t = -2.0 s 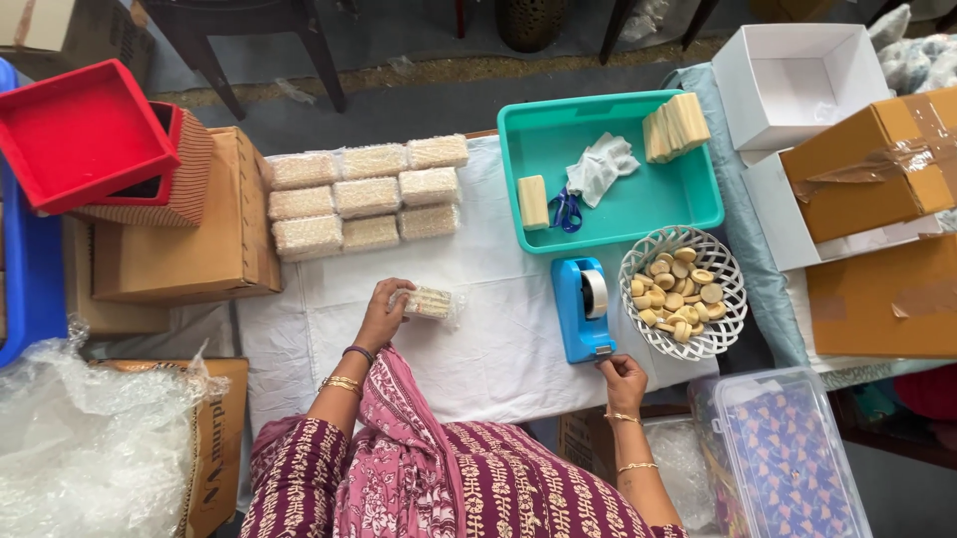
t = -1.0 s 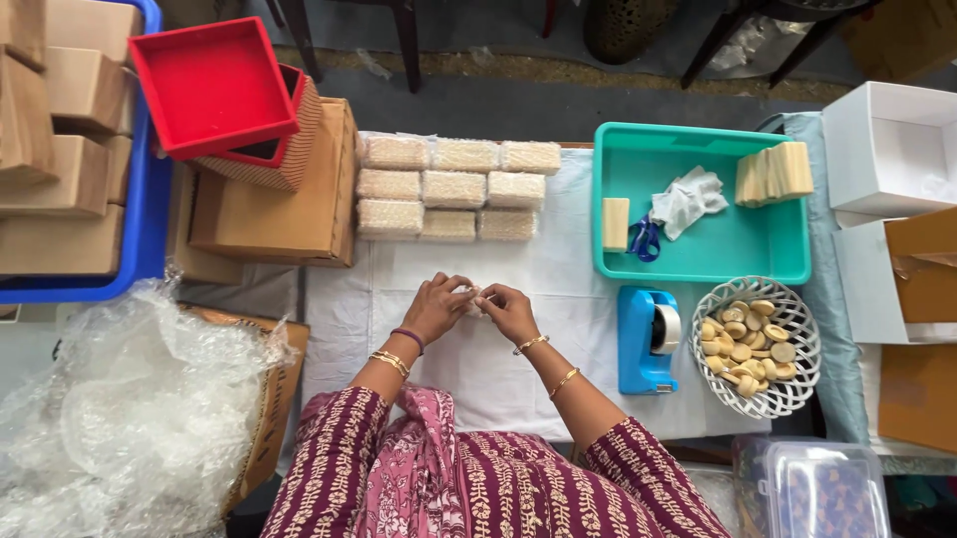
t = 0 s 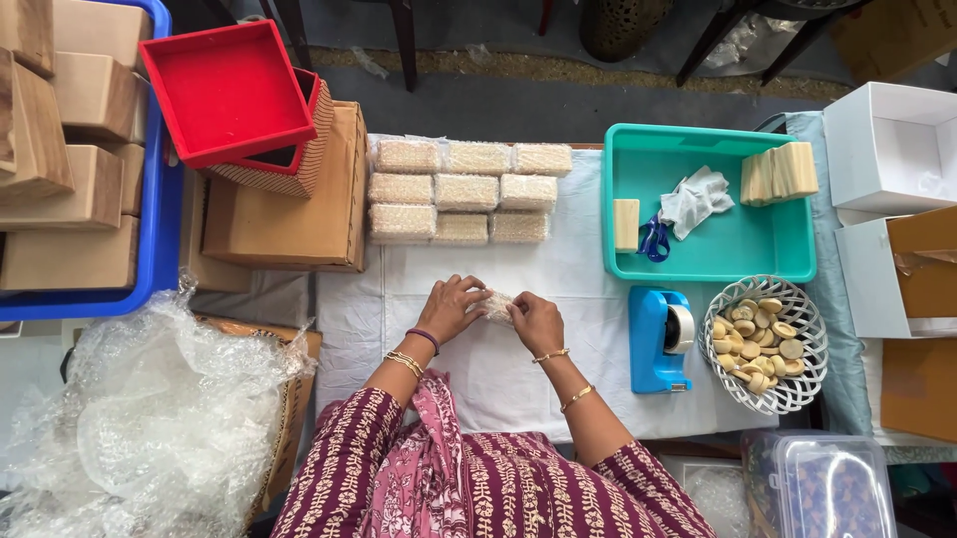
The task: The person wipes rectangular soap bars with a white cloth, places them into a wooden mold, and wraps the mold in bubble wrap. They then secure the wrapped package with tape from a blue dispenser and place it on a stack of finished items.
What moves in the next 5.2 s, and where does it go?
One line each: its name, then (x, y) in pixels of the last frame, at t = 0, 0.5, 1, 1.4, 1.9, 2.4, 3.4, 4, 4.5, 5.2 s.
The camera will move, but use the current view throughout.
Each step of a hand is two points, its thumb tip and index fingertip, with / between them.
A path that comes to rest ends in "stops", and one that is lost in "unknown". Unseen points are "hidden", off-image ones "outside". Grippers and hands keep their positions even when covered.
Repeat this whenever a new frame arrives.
bubble-wrapped wooden block: (489, 305) (486, 303) (496, 301) (507, 310) (508, 313) (500, 329) (505, 330) (507, 336) (508, 348) (501, 348)
left hand: (487, 312)/(491, 295) (488, 314)/(492, 295) (488, 312)/(497, 297) (491, 323)/(489, 308) (495, 328)/(484, 312) (500, 318)/(497, 300) (504, 310)/(499, 313) (512, 339)/(511, 323) (502, 344)/(507, 335) (511, 345)/(511, 322)
right hand: (508, 306)/(514, 308) (493, 304)/(498, 305) (499, 308)/(526, 306) (541, 320)/(550, 319) (499, 327)/(507, 314) (498, 349)/(502, 314) (509, 326)/(510, 309) (515, 323)/(519, 316) (518, 347)/(513, 333) (520, 362)/(514, 360)

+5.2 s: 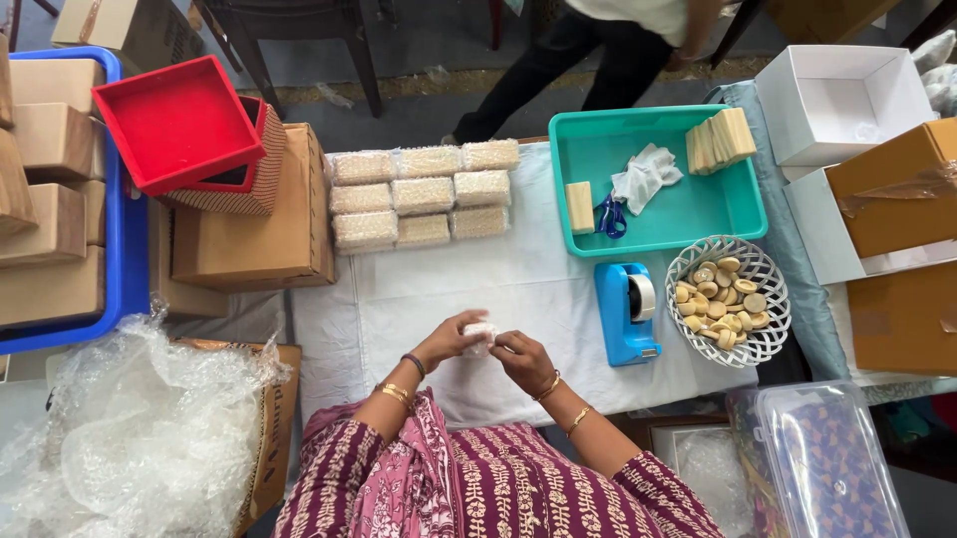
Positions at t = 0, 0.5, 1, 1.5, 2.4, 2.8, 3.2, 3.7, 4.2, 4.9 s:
strip of clear tape: hidden hidden hidden (652, 325) (564, 367) (488, 329) (483, 327) (490, 329) hidden hidden
right hand: (497, 348)/(490, 346) (494, 349)/(493, 342) (646, 328)/(655, 326) (662, 336)/(660, 338) (564, 368)/(565, 369) (487, 331)/(490, 334) (486, 329)/(491, 329) (490, 336)/(492, 327) (504, 337)/(478, 310) (485, 345)/(480, 318)

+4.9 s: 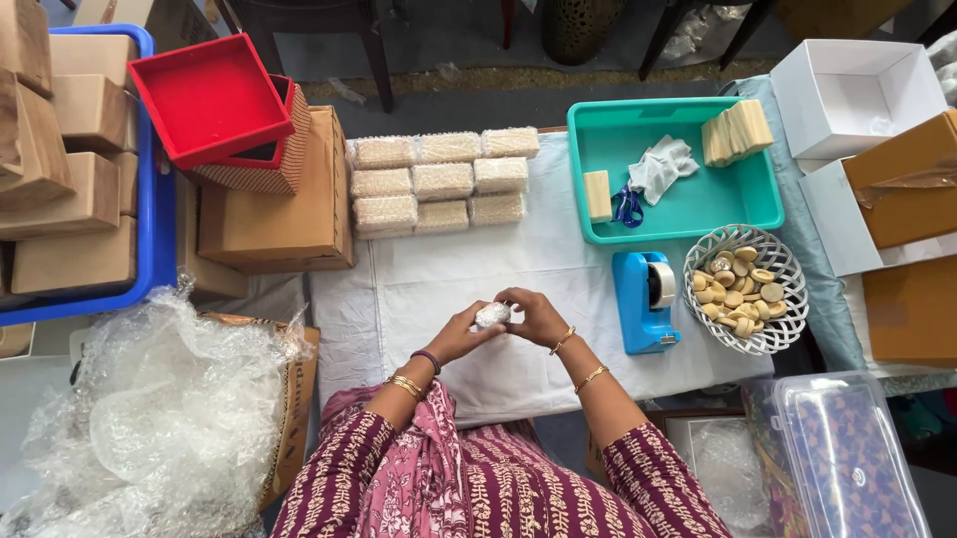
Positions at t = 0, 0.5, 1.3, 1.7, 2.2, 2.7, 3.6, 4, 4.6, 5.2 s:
bubble-wrapped wooden block: (493, 315) (495, 321) (490, 329) (492, 334) (494, 336) (492, 338) (489, 333) (487, 306) (450, 208) (441, 203)
left hand: (501, 330)/(497, 309) (492, 337)/(478, 288) (490, 349)/(458, 311) (478, 351)/(467, 317) (476, 353)/(472, 323) (474, 357)/(477, 313) (472, 351)/(478, 313) (474, 327)/(460, 289) (472, 342)/(449, 275) (469, 345)/(447, 276)
right hand: (498, 329)/(494, 302) (500, 341)/(504, 320) (512, 337)/(518, 328) (512, 340)/(520, 316) (513, 351)/(508, 316) (511, 355)/(503, 310) (499, 346)/(491, 312) (505, 322)/(496, 289) (463, 226)/(469, 188) (594, 158)/(612, 135)

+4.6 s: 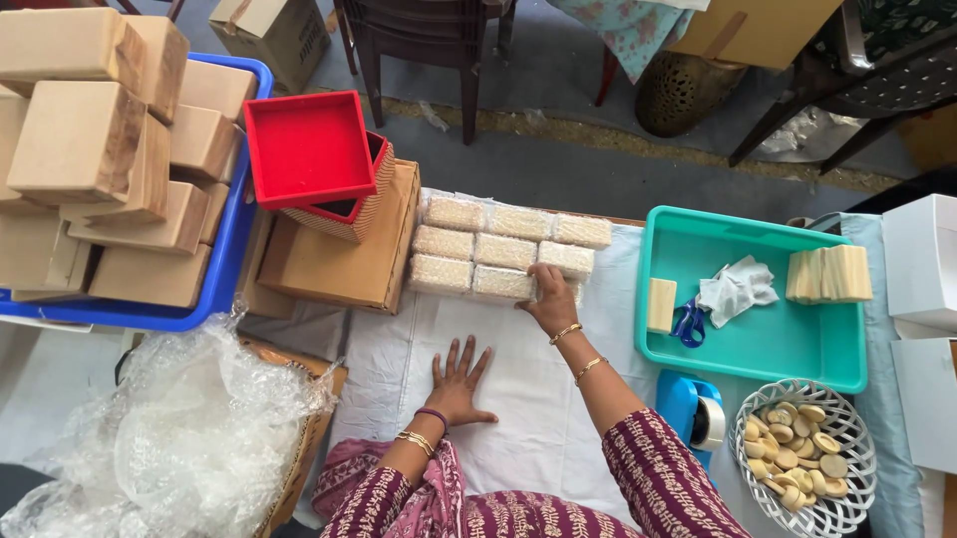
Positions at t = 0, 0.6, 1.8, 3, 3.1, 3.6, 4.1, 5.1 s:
wooden two-hole mold with swivel lid: (799, 276) (799, 276) (551, 426) (500, 340) (511, 385) (502, 389) (499, 357) (514, 385)
white wiping cloth: (737, 290) (737, 290) (737, 290) (494, 454) (495, 423) (467, 423) (452, 480) (562, 401)
left hand: (495, 424)/(488, 348) (491, 427)/(486, 348) (569, 450)/(563, 415) (466, 372)/(496, 350) (483, 377)/(512, 365) (460, 401)/(494, 396) (455, 392)/(493, 392) (490, 396)/(519, 383)
right hand: (515, 306)/(530, 271) (668, 270)/(694, 253) (660, 278)/(678, 257) (487, 455)/(479, 426) (498, 416)/(486, 391) (475, 408)/(463, 386) (449, 475)/(454, 443) (550, 391)/(555, 383)

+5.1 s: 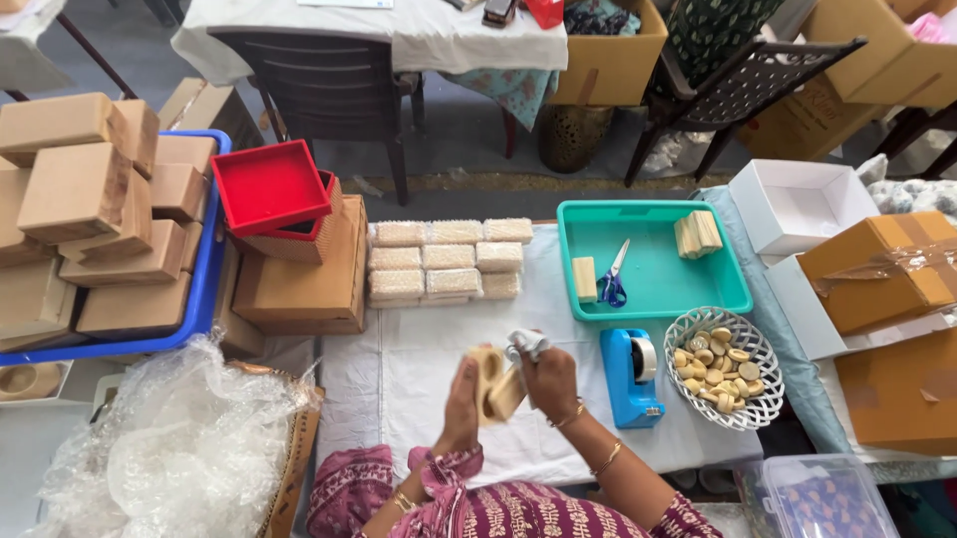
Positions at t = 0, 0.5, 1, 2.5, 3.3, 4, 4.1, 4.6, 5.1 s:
wooden two-hole mold with swivel lid: (492, 383) (434, 327) (499, 345) (460, 322) (505, 329) (520, 363) (519, 357) (513, 355) (535, 354)
white wiping cloth: (526, 345) (545, 346) (522, 351) (535, 384) (535, 370) (529, 340) (528, 336) (523, 314) (504, 256)
left hand: (468, 359)/(491, 350) (408, 321)/(429, 305) (505, 337)/(490, 313) (442, 311)/(459, 299) (510, 322)/(520, 311) (485, 325)/(524, 337) (485, 324)/(525, 338) (480, 324)/(521, 336) (510, 331)/(539, 336)
right hand: (517, 347)/(520, 342) (544, 356)/(537, 332) (515, 344)/(509, 334) (525, 368)/(515, 361) (517, 386)/(515, 361) (508, 347)/(502, 338) (505, 314)/(511, 311) (514, 306)/(518, 300) (487, 246)/(496, 208)

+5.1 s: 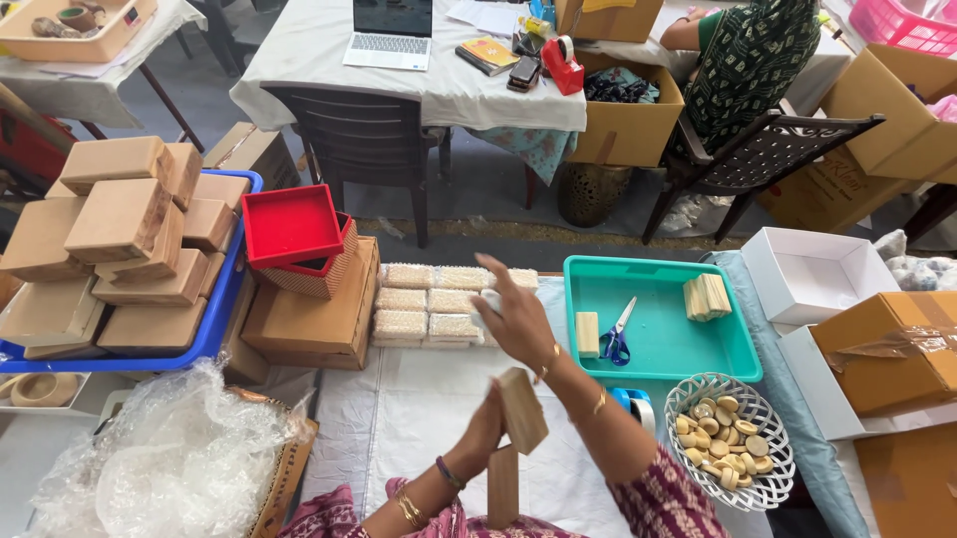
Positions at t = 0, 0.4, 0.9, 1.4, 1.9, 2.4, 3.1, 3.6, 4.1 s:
wooden two-hole mold with swivel lid: (520, 409) (457, 356) (461, 362) (461, 391) (452, 404) (451, 414) (499, 442) (485, 429) (485, 429)
white wiping cloth: (489, 309) (477, 352) (511, 388) (471, 415) (488, 413) (606, 330) (656, 327) stops
left hand: (492, 384)/(525, 391) (445, 364)/(474, 359) (448, 361)/(447, 336) (439, 378)/(469, 368) (435, 399)/(448, 369) (432, 400)/(450, 401) (473, 464)/(471, 449) (442, 441)/(433, 424) (439, 462)/(417, 436)
right hand: (469, 299)/(480, 263) (468, 388)/(475, 376) (494, 379)/(494, 376) (466, 435)/(449, 424) (483, 403)/(482, 389) (595, 362)/(606, 323) (697, 412)/(694, 394) (733, 428)/(730, 414) (723, 449)/(711, 424)

